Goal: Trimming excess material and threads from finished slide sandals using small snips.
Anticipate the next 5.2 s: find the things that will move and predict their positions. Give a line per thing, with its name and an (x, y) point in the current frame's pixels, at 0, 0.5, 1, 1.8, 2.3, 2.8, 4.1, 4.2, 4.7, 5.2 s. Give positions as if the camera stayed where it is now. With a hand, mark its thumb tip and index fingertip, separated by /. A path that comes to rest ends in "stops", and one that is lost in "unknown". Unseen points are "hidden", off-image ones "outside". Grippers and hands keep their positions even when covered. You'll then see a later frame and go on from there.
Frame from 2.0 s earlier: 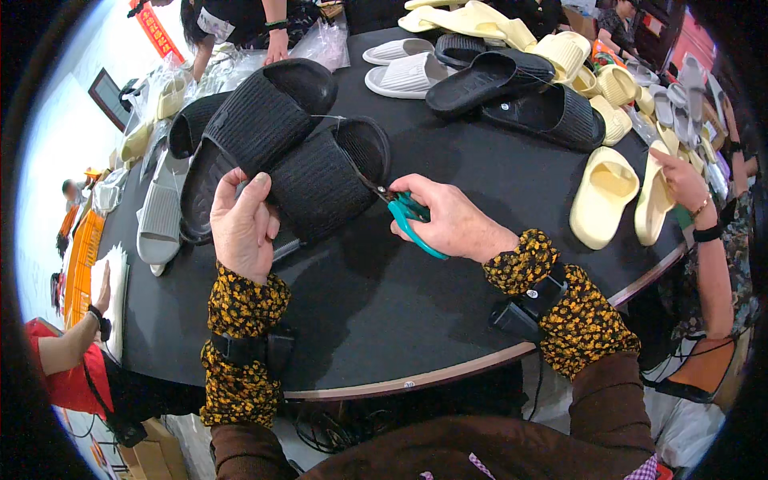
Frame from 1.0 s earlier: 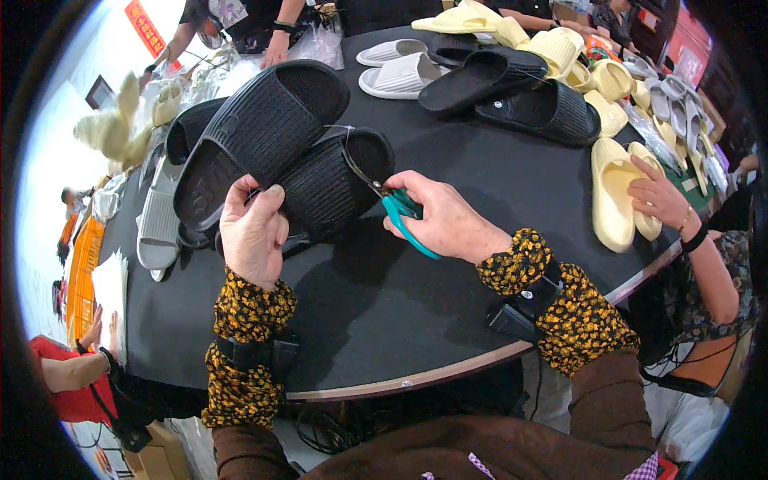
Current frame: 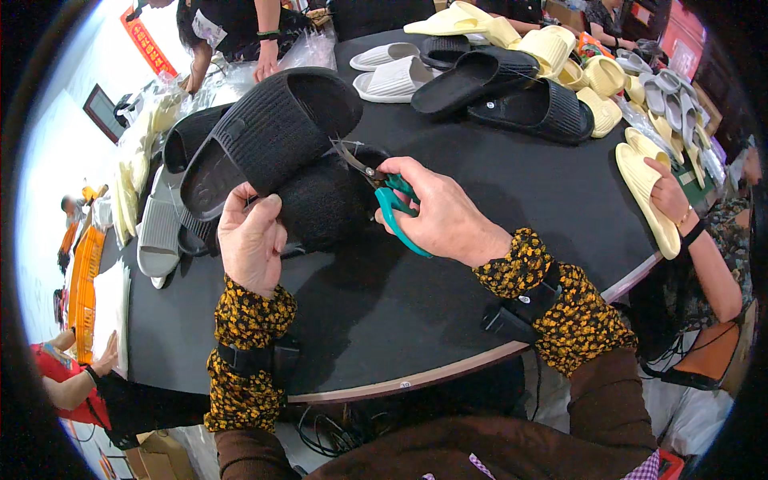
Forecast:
teal-handled snips: (388, 196) (389, 183) (389, 181) (392, 174) (404, 158) (418, 153) (553, 122) (567, 125) (532, 160) (543, 168)
pair of black slide sandals: (288, 160) (296, 154) (296, 153) (301, 153) (306, 153) (324, 202) (395, 189) (402, 190) (401, 196) (416, 204)
left hand: (272, 198)/(256, 186) (282, 199)/(266, 181) (283, 198)/(269, 180) (290, 203)/(276, 182) (285, 202)/(272, 184) (283, 211)/(277, 194) (340, 238)/(345, 206) (340, 232)/(344, 204) (336, 219)/(338, 204) (341, 252)/(325, 239)
right hand: (385, 212)/(387, 173) (387, 201)/(388, 161) (382, 201)/(385, 158) (382, 192)/(390, 151) (391, 174)/(400, 142) (394, 175)/(411, 135) (534, 128)/(538, 98) (546, 131)/(552, 102) (518, 167)/(522, 147) (530, 175)/(532, 155)

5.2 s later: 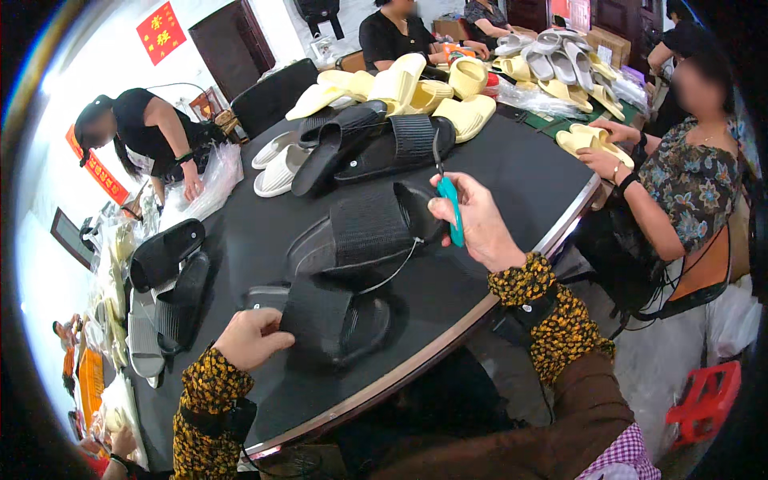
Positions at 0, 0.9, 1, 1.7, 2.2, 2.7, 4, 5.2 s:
teal-handled snips: (446, 190) (449, 129) (437, 139) (369, 263) (407, 215) (398, 214) (341, 276) (322, 272)
pair of black slide sandals: (344, 274) (408, 219) stops
right hand: (433, 202)/(434, 183) (434, 144)/(437, 121) (416, 154)/(419, 131) (369, 266)/(362, 246) (406, 222)/(403, 198) (399, 227)/(395, 196) (344, 293)/(329, 262) (312, 307)/(295, 274)

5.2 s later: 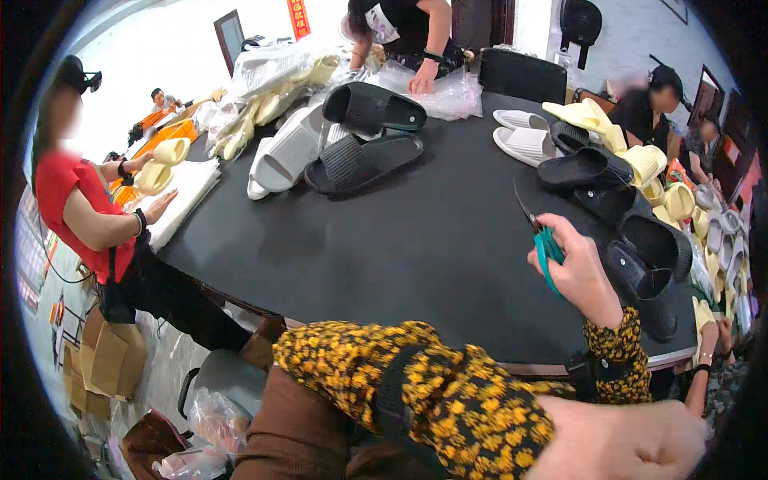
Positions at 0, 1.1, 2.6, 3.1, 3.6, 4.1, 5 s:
teal-handled snips: (544, 240) (542, 208) (519, 228) (510, 231) (517, 228) (532, 211) (538, 205)
pair of black slide sandals: (366, 137) (445, 167) (454, 226) (464, 242) (471, 256) (501, 248) (470, 249)
right hand: (514, 256)/(521, 225) (531, 211)/(534, 196) (507, 237)/(512, 217) (502, 245)/(504, 218) (506, 241)/(507, 213) (520, 221)/(527, 203) (527, 213)/(537, 195)

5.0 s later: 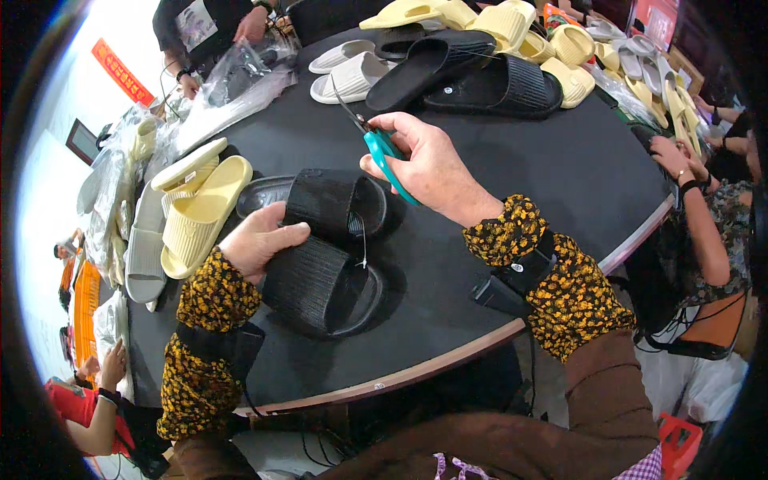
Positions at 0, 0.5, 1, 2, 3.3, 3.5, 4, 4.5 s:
teal-handled snips: (376, 144) (372, 151) (364, 204) (364, 206) (362, 175) (362, 172) (365, 166) (368, 165)
pair of black slide sandals: (318, 250) (279, 198) (252, 198) (262, 197) (279, 181) stops
left hand: (306, 222)/(318, 211) (273, 203)/(265, 170) (239, 202)/(229, 174) (258, 207)/(243, 171) (288, 226)/(268, 173) (289, 227)/(268, 173) (293, 230)/(271, 174) (295, 234)/(274, 176)
right hand: (363, 165)/(370, 131) (362, 172)/(365, 139) (365, 220)/(359, 190) (365, 215)/(359, 192) (364, 190)/(360, 157) (364, 187)/(361, 155) (360, 187)/(361, 146) (363, 184)/(363, 145)

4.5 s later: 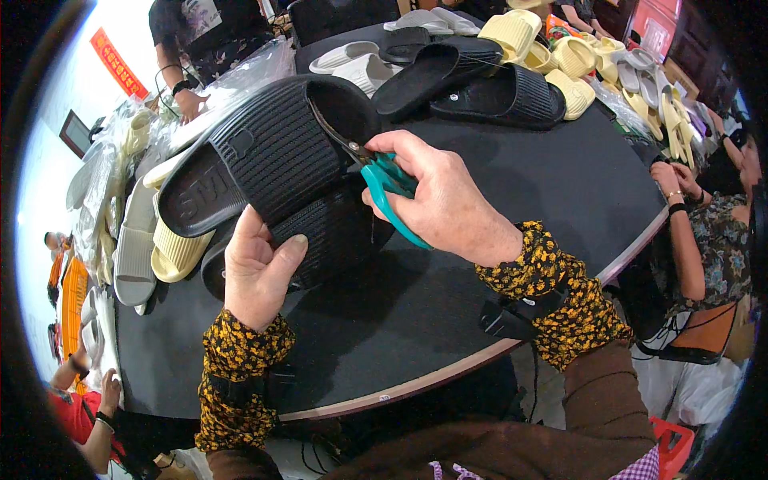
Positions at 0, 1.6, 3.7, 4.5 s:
pair of black slide sandals: (290, 186) (549, 122) (523, 142) (523, 142)
pair of yellow slide sandals: (169, 234) (169, 234) (169, 234) (194, 198)
left hand: (300, 241)/(279, 179) (565, 64)/(524, 55) unknown
right hand: (373, 193)/(375, 151) (392, 172)/(390, 139) (384, 193)/(386, 180) (379, 200)/(381, 182)

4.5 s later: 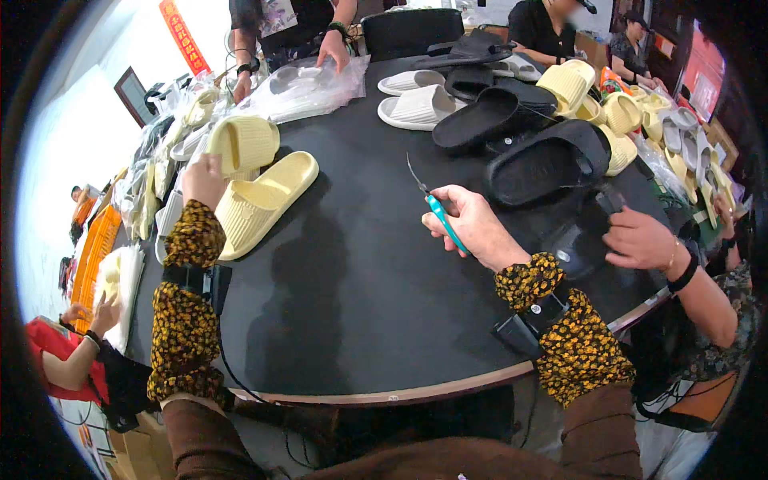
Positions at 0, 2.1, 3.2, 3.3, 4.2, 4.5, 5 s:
teal-handled snips: (434, 206) (436, 213) (441, 221) (441, 218) (421, 223) (419, 236) (387, 251)
pair of yellow slide sandals: (254, 180) (455, 76) stops
pair of white slide sandals: (192, 142) (192, 142) (224, 145) (224, 144) (347, 187) stops
left hand: (220, 158)/(215, 160) (315, 76)/(310, 84) (185, 131)/(191, 135) (186, 123)/(192, 128) (312, 215)/(313, 193) (314, 219)/(312, 216) (313, 205)/(318, 208)
right hand: (426, 218)/(429, 203) (426, 225)/(431, 211) (432, 232)/(436, 219) (433, 231)/(436, 218) (414, 238)/(401, 222) (411, 247)/(404, 245) (379, 262)/(372, 263)

